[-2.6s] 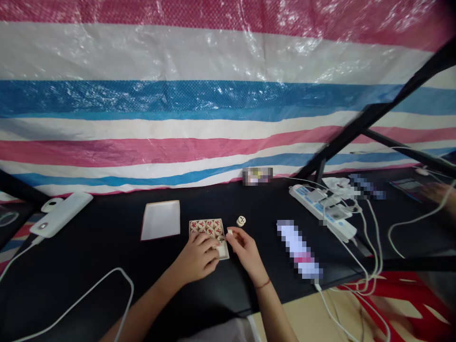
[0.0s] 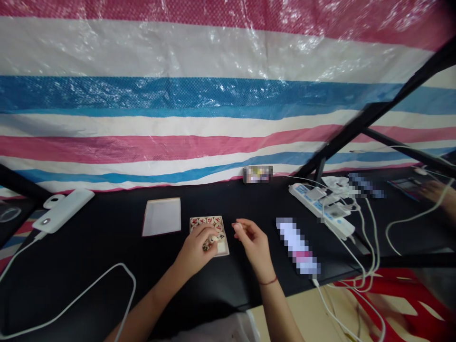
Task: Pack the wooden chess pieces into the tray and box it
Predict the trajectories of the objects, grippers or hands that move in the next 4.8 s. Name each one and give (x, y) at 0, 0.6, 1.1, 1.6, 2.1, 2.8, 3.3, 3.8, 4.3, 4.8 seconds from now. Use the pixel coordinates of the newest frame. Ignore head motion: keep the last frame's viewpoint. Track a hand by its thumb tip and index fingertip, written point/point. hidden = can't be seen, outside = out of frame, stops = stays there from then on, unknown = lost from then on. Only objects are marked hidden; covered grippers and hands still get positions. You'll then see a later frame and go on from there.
yellow chess box lid with white inside: (162, 217) (162, 217) (162, 217) (162, 217) (162, 217) (162, 217) (162, 217) (178, 203) (200, 219) (204, 227)
left hand: (215, 240)/(220, 240) (223, 247)/(222, 249) (223, 245)/(221, 248) (215, 256)/(219, 241) (211, 255)/(215, 245) (209, 252)/(213, 243) (191, 240)/(196, 225) (165, 225)/(168, 222) (186, 228)/(183, 221) (189, 239)/(188, 230)
right hand: (234, 227)/(234, 222) (236, 231)/(235, 228) (234, 234)/(233, 230) (226, 250)/(224, 243) (225, 253)/(219, 250) (223, 253)/(216, 246) (221, 248)/(215, 242) (209, 240)/(211, 222) (216, 226)/(216, 217) (219, 238)/(218, 227)

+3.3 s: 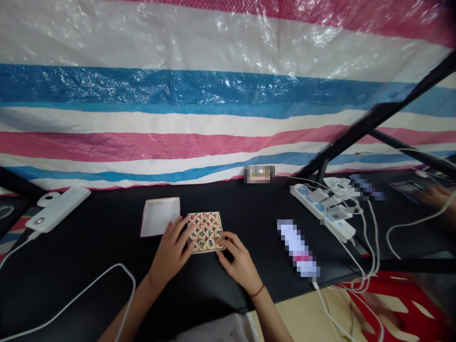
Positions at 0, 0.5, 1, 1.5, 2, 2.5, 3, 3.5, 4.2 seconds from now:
yellow chess box lid with white inside: (160, 217) (177, 204) (200, 220) (204, 228) (204, 231) (192, 227) stops
square tray of chess pieces: (206, 232) (202, 242) stops
left hand: (191, 242)/(196, 226) (164, 228)/(167, 223) (186, 230)/(183, 221) (188, 241)/(187, 231) (187, 239)/(186, 225) (184, 225)/(184, 210) (172, 211)/(174, 203) (174, 209)/(179, 206) (172, 208)/(177, 207)
right hand: (221, 251)/(215, 244) (210, 243)/(212, 224) (217, 228)/(217, 218) (220, 240)/(218, 228) (218, 236)/(219, 226) (198, 220)/(201, 206) (210, 205)/(207, 205) (207, 203)/(205, 207) (207, 204)/(205, 208)

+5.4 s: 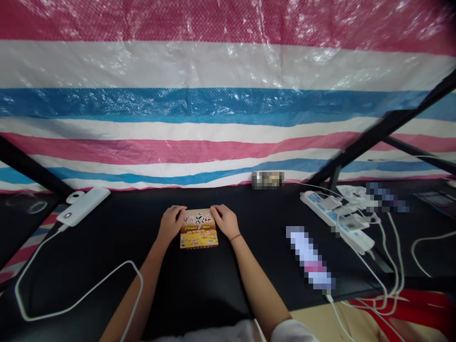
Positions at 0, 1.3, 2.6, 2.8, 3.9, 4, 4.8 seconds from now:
yellow chess box lid with white inside: (198, 228) (170, 233) (146, 231) stops
square tray of chess pieces: (209, 239) (209, 239) (197, 232) (197, 232) (201, 238) stops
left hand: (183, 210)/(187, 209) (166, 213)/(170, 205) (170, 220)/(172, 211) unknown
right hand: (212, 208)/(210, 210) (203, 208)/(198, 201) (211, 217)/(205, 210) (212, 218)/(205, 211) (215, 221)/(210, 220) stops

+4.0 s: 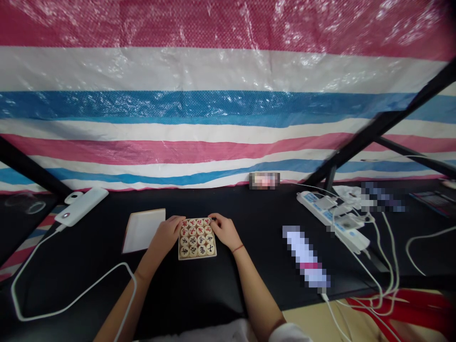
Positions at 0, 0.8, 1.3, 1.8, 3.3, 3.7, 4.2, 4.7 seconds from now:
round wooden piece, red character: hidden hidden hidden hidden hidden hidden (199, 219) (224, 200)
left hand: (181, 221)/(187, 219) (185, 222)/(185, 224) (185, 222)/(185, 225) (186, 221)/(187, 224) (185, 222)/(183, 226) (185, 223)/(185, 226) (193, 217)/(193, 215) (176, 219)/(180, 217)
right hand: (212, 221)/(207, 219) (213, 222)/(207, 219) (213, 222)/(207, 219) (213, 220)/(208, 216) (212, 212)/(208, 214) (212, 212)/(208, 213) (202, 218)/(198, 214) (224, 201)/(222, 199)

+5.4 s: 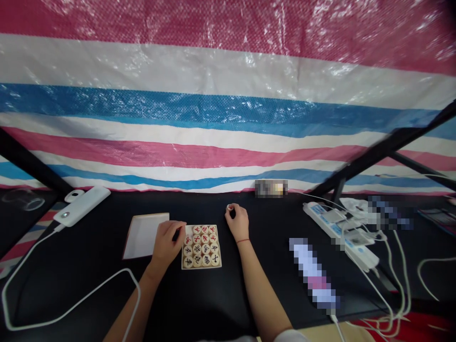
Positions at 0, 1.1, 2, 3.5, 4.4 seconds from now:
round wooden piece, red character: hidden hidden hidden (210, 222) (233, 204)
left hand: (182, 227)/(185, 225) (182, 225)/(185, 222) (198, 229)/(195, 232) (205, 228)/(210, 217) (185, 225)/(189, 219)
right hand: (230, 210)/(228, 209) (227, 207)/(228, 205) (216, 224)/(214, 225) (213, 225)/(212, 219) (234, 209)/(233, 205)

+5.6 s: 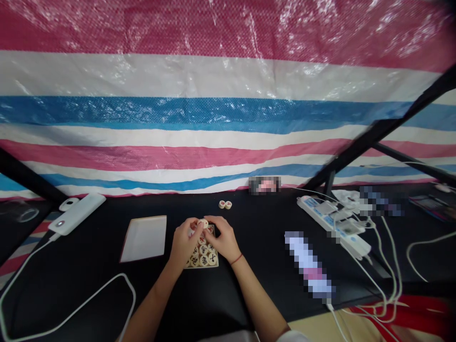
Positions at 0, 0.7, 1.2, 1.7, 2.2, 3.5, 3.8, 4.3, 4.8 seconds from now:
round wooden piece, red character: (204, 223) (235, 205) stops
round wooden piece, red character: hidden (190, 218) (200, 225) (236, 203) (233, 203) stops
round wooden piece, red character: hidden hidden hidden hidden hidden (211, 222) (241, 205) stops
round wooden piece, red character: hidden hidden hidden hidden hidden (205, 222) (194, 219) (203, 224) (244, 203)
left hand: (201, 224)/(201, 224) (193, 222)/(190, 213) (198, 230)/(201, 221) (196, 228)/(200, 219) (196, 227)/(201, 222) (205, 224)/(205, 222) (195, 221)/(196, 217) (200, 228)/(203, 218) (200, 228)/(204, 220)
right hand: (206, 230)/(202, 221) (236, 207)/(235, 205) (204, 226)/(204, 222) (237, 207)/(237, 204) (234, 208)/(233, 205) (215, 224)/(213, 216) (242, 207)/(242, 203) (210, 224)/(211, 216) (243, 207)/(244, 204)

